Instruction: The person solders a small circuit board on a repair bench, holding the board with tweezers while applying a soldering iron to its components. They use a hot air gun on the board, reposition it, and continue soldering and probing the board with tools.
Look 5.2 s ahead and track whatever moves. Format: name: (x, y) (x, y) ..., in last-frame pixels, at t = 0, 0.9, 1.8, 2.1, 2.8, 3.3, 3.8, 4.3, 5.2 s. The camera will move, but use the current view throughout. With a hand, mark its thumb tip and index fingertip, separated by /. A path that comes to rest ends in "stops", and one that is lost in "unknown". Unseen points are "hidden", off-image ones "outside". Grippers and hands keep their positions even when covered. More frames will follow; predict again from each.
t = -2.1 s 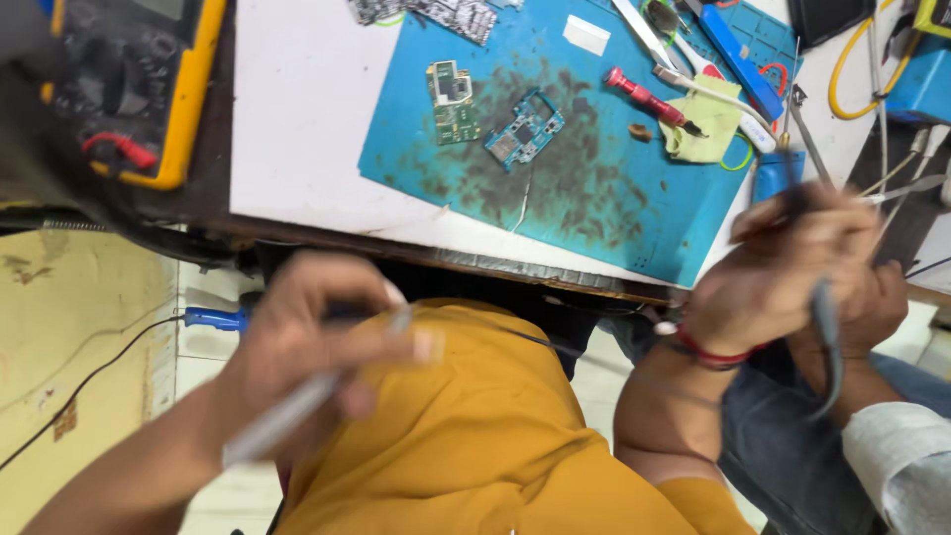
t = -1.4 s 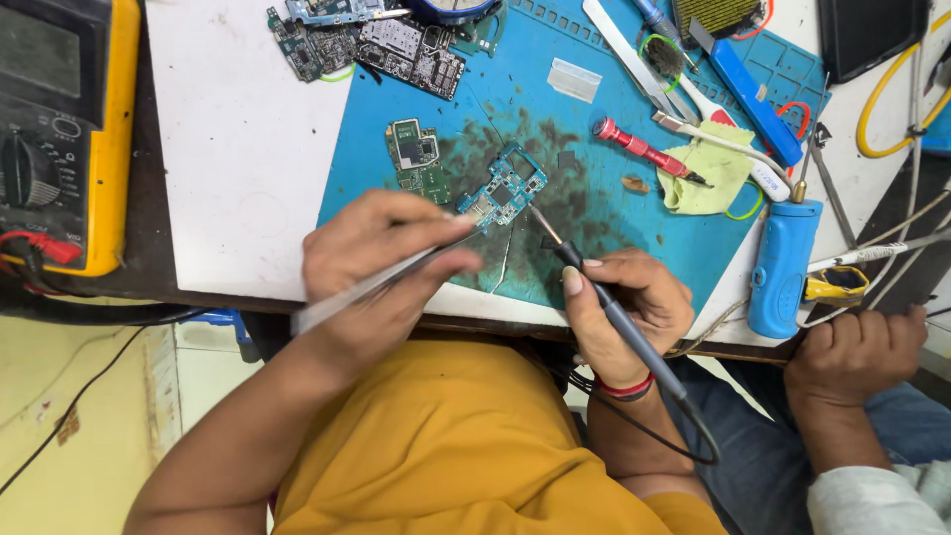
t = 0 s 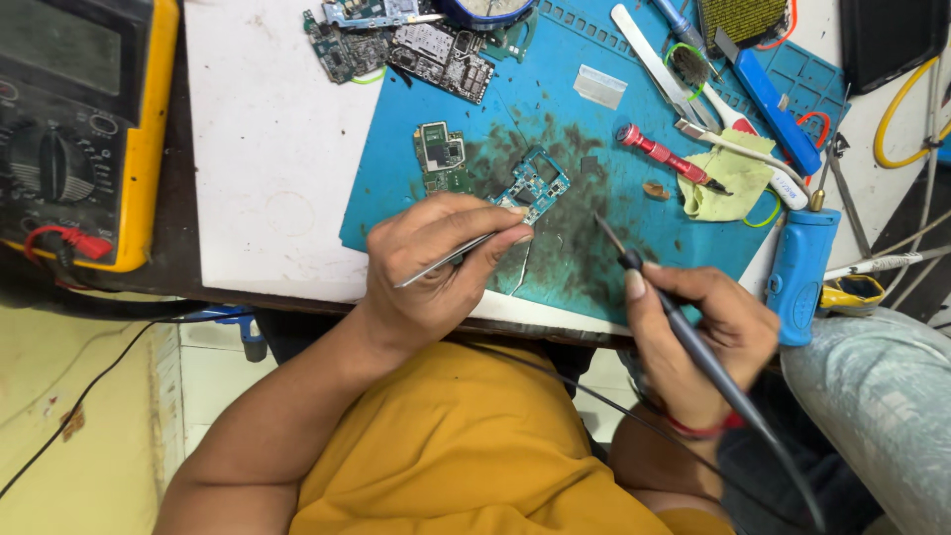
grey soldering iron: (688, 337) (647, 321) (631, 320) (628, 323) (618, 328) (652, 309) (633, 320) (624, 332) (612, 340)
right hand: (641, 280)/(653, 280) (606, 274)/(630, 259) (586, 262)/(603, 258) (580, 268)/(597, 264) (571, 268)/(590, 267) (597, 266)/(630, 256) (585, 265)/(605, 260) (578, 272)/(593, 266) (573, 276)/(586, 271)

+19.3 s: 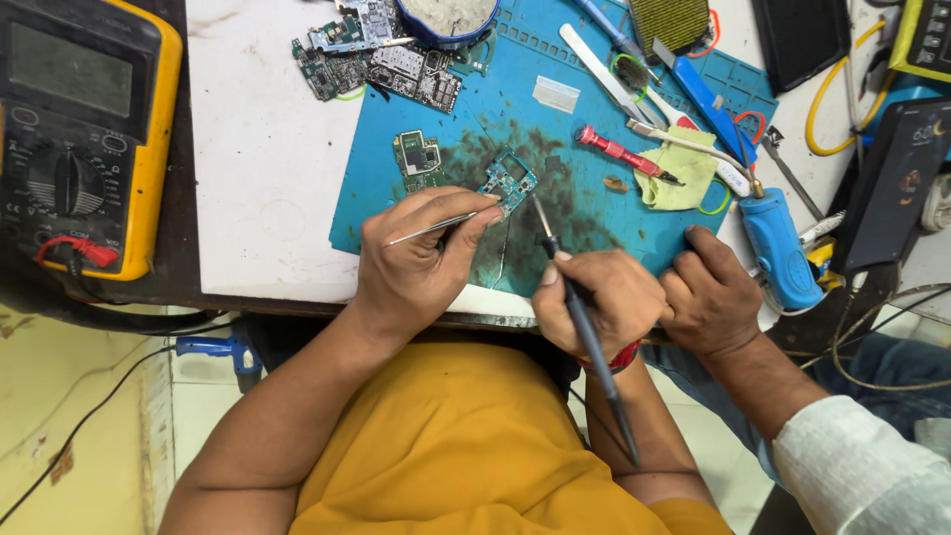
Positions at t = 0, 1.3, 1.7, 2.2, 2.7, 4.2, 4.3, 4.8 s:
right hand: (558, 264)/(569, 258) (632, 286)/(642, 279) (661, 292)/(672, 294) (663, 287)/(674, 288) (667, 282)/(674, 280) (668, 276)/(673, 262) (668, 283)/(675, 276) (667, 285)/(676, 280)

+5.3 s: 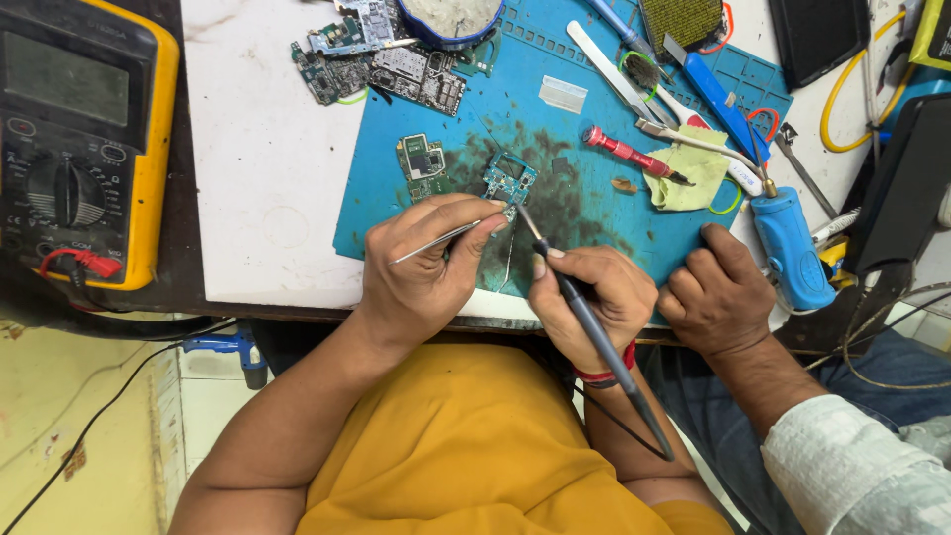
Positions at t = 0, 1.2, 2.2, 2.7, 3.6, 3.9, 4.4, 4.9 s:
grey soldering iron: (587, 320) (598, 300) stops
metal tweezers: (450, 235) (328, 30) (319, 15) (354, 20) (376, 6) (355, 4) (351, 6) (325, 9)
left hand: (497, 220)/(493, 207) (406, 29)/(398, 7) outside (433, 8)/outside outside outside outside outside
right hand: (675, 280)/(685, 276) (672, 287)/(683, 292) stops

